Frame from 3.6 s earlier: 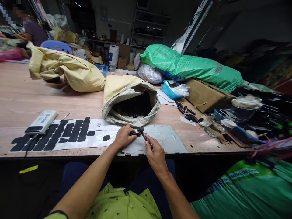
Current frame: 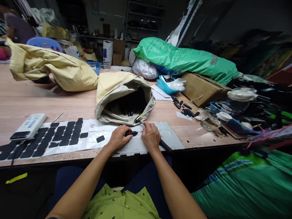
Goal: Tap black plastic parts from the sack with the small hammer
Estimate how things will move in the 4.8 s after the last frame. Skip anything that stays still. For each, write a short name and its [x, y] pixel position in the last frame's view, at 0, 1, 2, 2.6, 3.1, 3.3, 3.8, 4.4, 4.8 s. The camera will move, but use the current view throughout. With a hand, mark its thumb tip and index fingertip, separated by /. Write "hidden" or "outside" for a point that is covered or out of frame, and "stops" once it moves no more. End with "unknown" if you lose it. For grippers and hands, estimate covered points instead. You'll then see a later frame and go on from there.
small hammer: [150, 131] [144, 138] [149, 131] [148, 131] [148, 131] [148, 132] [148, 132] [149, 132] [144, 136]
black plastic part: [131, 133] [131, 133] [131, 133] [127, 174] hidden hidden hidden hidden hidden
left hand: [131, 134]/[131, 132] [131, 135]/[132, 132] [131, 135]/[131, 132] [127, 177]/[128, 173] [141, 161]/[141, 162] [127, 112]/[128, 116] [123, 111]/[122, 111] [131, 136]/[131, 132] [132, 136]/[132, 133]
right hand: [145, 127]/[144, 122] [144, 140]/[141, 132] [144, 128]/[143, 122] [144, 128]/[143, 123] [145, 128]/[143, 122] [144, 128]/[143, 122] [144, 128]/[143, 123] [144, 127]/[143, 121] [145, 138]/[143, 130]

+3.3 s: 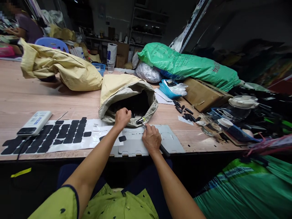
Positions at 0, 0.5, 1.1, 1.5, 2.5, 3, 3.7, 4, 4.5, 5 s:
small hammer: [150, 134] [150, 134] [151, 134] [147, 138] [148, 128] [150, 132] stops
black plastic part: hidden hidden [133, 135] [133, 135] [133, 135] [135, 155] hidden hidden hidden hidden
black plastic part: hidden hidden hidden hidden hidden hidden hidden hidden [134, 114] [134, 134]
left hand: [131, 113]/[131, 117] [126, 112]/[125, 113] [134, 137]/[134, 134] [134, 137]/[134, 134] [134, 137]/[134, 135] [135, 159]/[137, 154] [135, 146]/[136, 143] [132, 112]/[131, 114] [135, 117]/[135, 115] [134, 136]/[134, 133]
right hand: [147, 130]/[145, 124] [146, 130]/[146, 125] [146, 130]/[145, 123] [148, 140]/[146, 132] [147, 127]/[145, 121] [145, 129]/[144, 123] stops

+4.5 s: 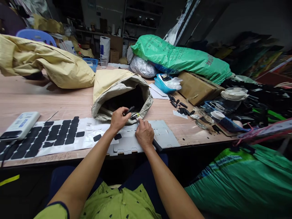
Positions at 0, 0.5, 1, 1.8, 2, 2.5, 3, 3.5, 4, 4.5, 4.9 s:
small hammer: [144, 129] [145, 129] [142, 135] [141, 132] [144, 126] [146, 130] [146, 130] [147, 130] [146, 130] [146, 130] [139, 135]
black plastic part: [129, 111] [129, 132] [129, 132] [129, 131] [129, 131] [129, 132] [120, 168] hidden hidden hidden hidden
black plastic part: hidden hidden hidden hidden hidden hidden hidden hidden [119, 109] [129, 132] [129, 132]
left hand: [129, 114]/[129, 112] [130, 134]/[129, 131] [129, 133]/[130, 131] [129, 133]/[130, 131] [129, 132]/[130, 131] [129, 131]/[129, 134] [124, 169]/[124, 171] [133, 124]/[135, 125] [119, 112]/[118, 110] [130, 135]/[128, 131] [130, 135]/[128, 131]
right hand: [140, 126]/[139, 119] [141, 125]/[139, 119] [142, 138]/[140, 129] [141, 133]/[139, 126] [144, 126]/[142, 120] [142, 127]/[141, 121] [142, 127]/[140, 121] [142, 127]/[141, 122] [142, 127]/[140, 121] [142, 127]/[140, 121] [140, 137]/[138, 130]

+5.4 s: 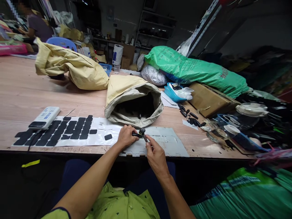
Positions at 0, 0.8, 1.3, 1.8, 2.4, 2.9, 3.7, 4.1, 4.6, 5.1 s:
small hammer: [146, 141] [154, 133] [154, 133] [154, 133] [154, 133] [153, 134] [153, 134] [146, 138] [143, 140] [155, 133]
black plastic part: [137, 135] [138, 137] [144, 150] hidden hidden hidden hidden hidden hidden hidden
black plastic part: hidden hidden hidden hidden hidden [140, 123] [135, 135] stops
left hand: [138, 138]/[136, 135] [137, 140]/[136, 136] [143, 153]/[144, 152] [127, 177]/[127, 173] [131, 114]/[136, 112] [140, 125]/[143, 123] [136, 137]/[135, 133] stops
right hand: [147, 143]/[144, 135] [150, 129]/[149, 125] [150, 130]/[149, 125] [150, 130]/[149, 125] [149, 130]/[149, 125] [149, 130]/[149, 125] [150, 131]/[148, 125] [147, 141]/[145, 134] [143, 143]/[141, 135] [153, 132]/[151, 126]

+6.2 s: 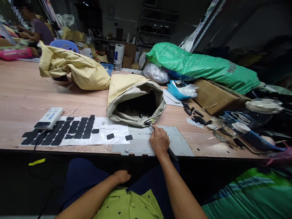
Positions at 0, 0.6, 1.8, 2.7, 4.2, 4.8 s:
small hammer: [158, 135] [158, 135] [159, 134] [150, 141] [157, 137] [157, 137]
black plastic part: hidden hidden [141, 135] [140, 135] [129, 121] [134, 130]
left hand: [135, 177]/[135, 175] [130, 111]/[129, 111] [139, 137]/[139, 134] [140, 137]/[139, 135] [134, 124]/[131, 121] [141, 131]/[135, 134]
right hand: [154, 132]/[153, 126] [155, 132]/[153, 125] [155, 131]/[153, 125] [150, 144]/[149, 136] [153, 133]/[152, 126] [152, 133]/[152, 128]

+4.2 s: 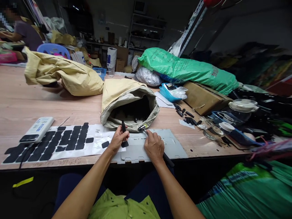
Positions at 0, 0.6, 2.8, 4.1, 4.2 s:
small hammer: [153, 141] [152, 141] [152, 142] [145, 138] [144, 139]
black plastic part: [124, 128] [130, 136] hidden hidden hidden
left hand: [129, 130]/[127, 127] [136, 137]/[131, 140] [119, 116]/[119, 116] [133, 137]/[134, 135] [133, 137]/[134, 135]
right hand: [149, 138]/[147, 131] [148, 137]/[147, 132] [148, 137]/[147, 132] [145, 139]/[143, 133] [145, 140]/[142, 134]

